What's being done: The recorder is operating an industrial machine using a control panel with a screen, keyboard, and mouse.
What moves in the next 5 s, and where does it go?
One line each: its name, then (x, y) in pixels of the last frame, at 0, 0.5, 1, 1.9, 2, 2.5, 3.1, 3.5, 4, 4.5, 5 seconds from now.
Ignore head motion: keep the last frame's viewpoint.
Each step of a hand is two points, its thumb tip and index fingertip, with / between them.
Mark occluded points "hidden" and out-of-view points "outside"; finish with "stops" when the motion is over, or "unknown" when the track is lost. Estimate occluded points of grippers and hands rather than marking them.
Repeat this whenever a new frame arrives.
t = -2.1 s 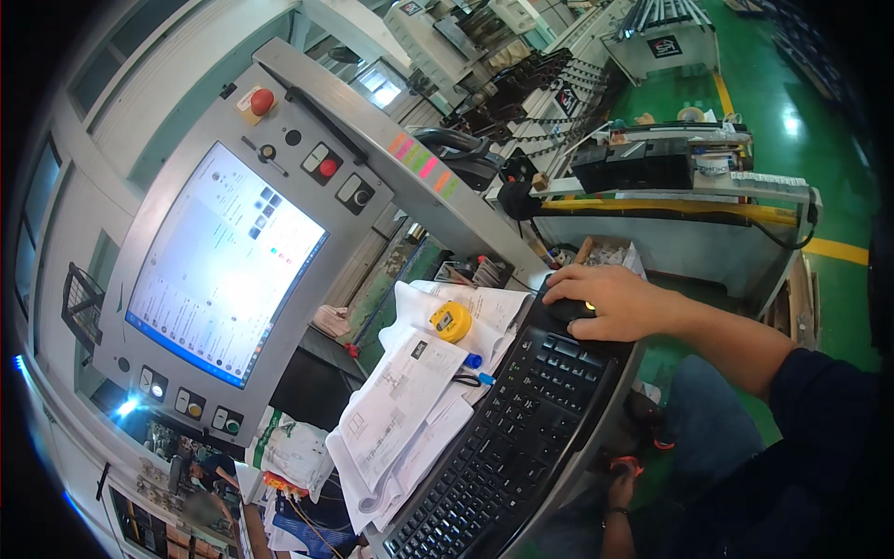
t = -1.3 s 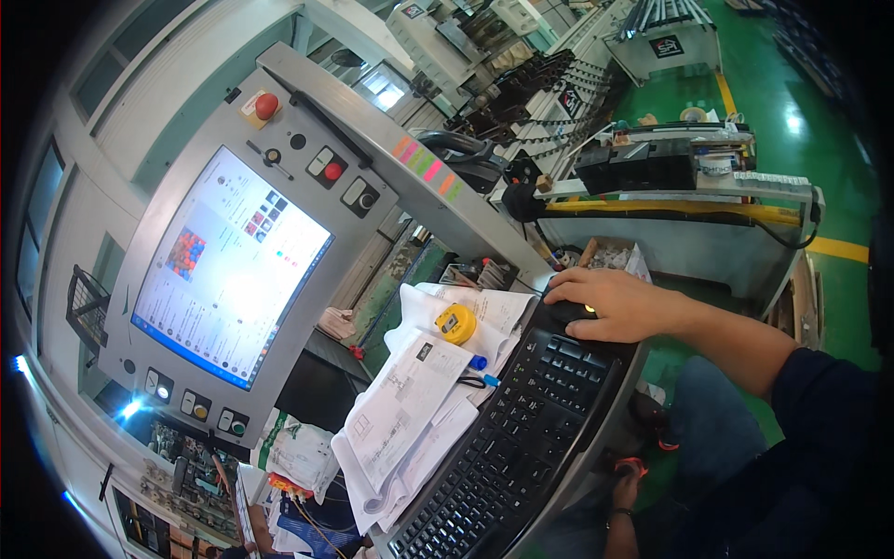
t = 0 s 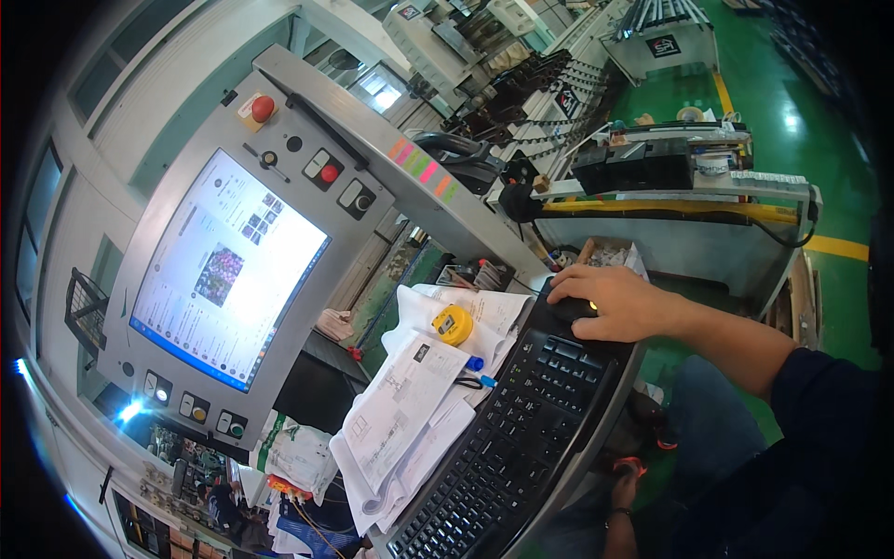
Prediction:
left hand: (635, 467)/(635, 470) (635, 467)/(635, 469) (637, 476)/(641, 478) outside outside/(408, 555) outside/(423, 550) outside/(424, 547) outside/(434, 536) outside/(436, 536) outside/(431, 535) outside/(406, 546)
right hand: (578, 327)/(557, 300) (578, 327)/(559, 301) (578, 326)/(554, 292) (566, 367)/(552, 350) (560, 411)/(539, 397) (520, 544)/(491, 533) (491, 555)/(474, 536) (505, 552)/(483, 535) (527, 540)/(500, 528) (518, 542)/(498, 529) (503, 517)/(490, 502)

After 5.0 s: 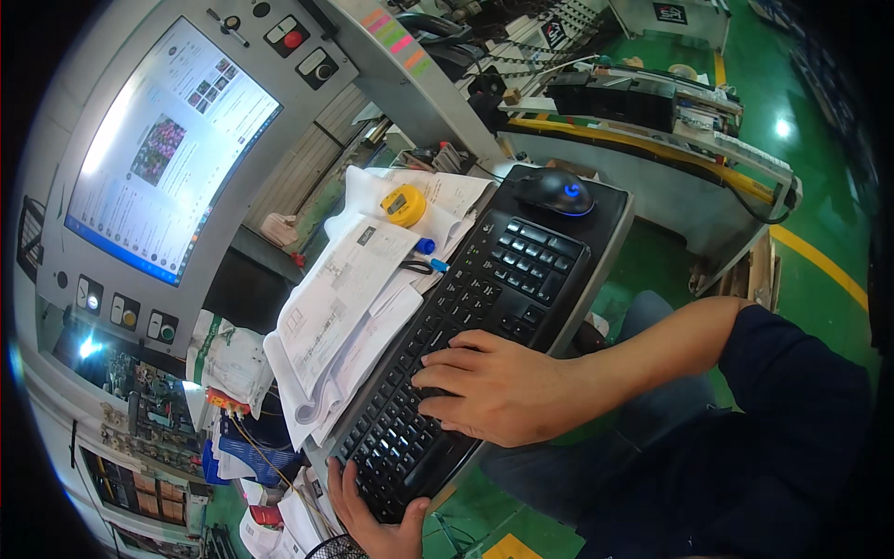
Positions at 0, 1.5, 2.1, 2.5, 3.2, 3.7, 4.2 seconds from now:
left hand: (427, 494)/(345, 464) (425, 494)/(357, 465) (425, 493)/(356, 468) (424, 494)/(355, 473) stops
right hand: (452, 430)/(437, 411) (430, 465)/(417, 446) (446, 458)/(439, 441) (438, 446)/(427, 425) (448, 453)/(433, 430) (419, 447)/(413, 422) (436, 445)/(429, 426)

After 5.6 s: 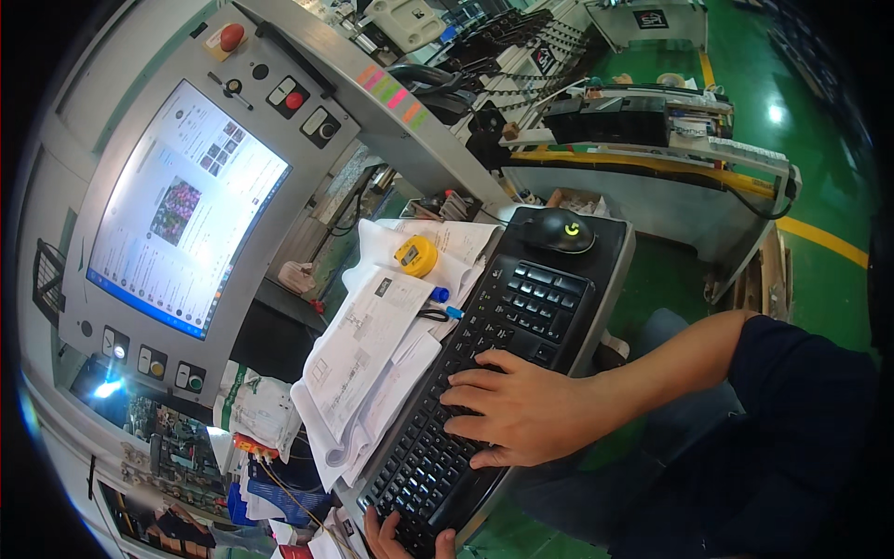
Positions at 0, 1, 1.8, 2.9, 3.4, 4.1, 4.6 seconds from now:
right hand: (479, 464)/(453, 429) (479, 445)/(452, 404) (480, 456)/(454, 416) (482, 476)/(455, 440) (480, 452)/(455, 409) (489, 473)/(462, 439) (480, 508)/(458, 482)

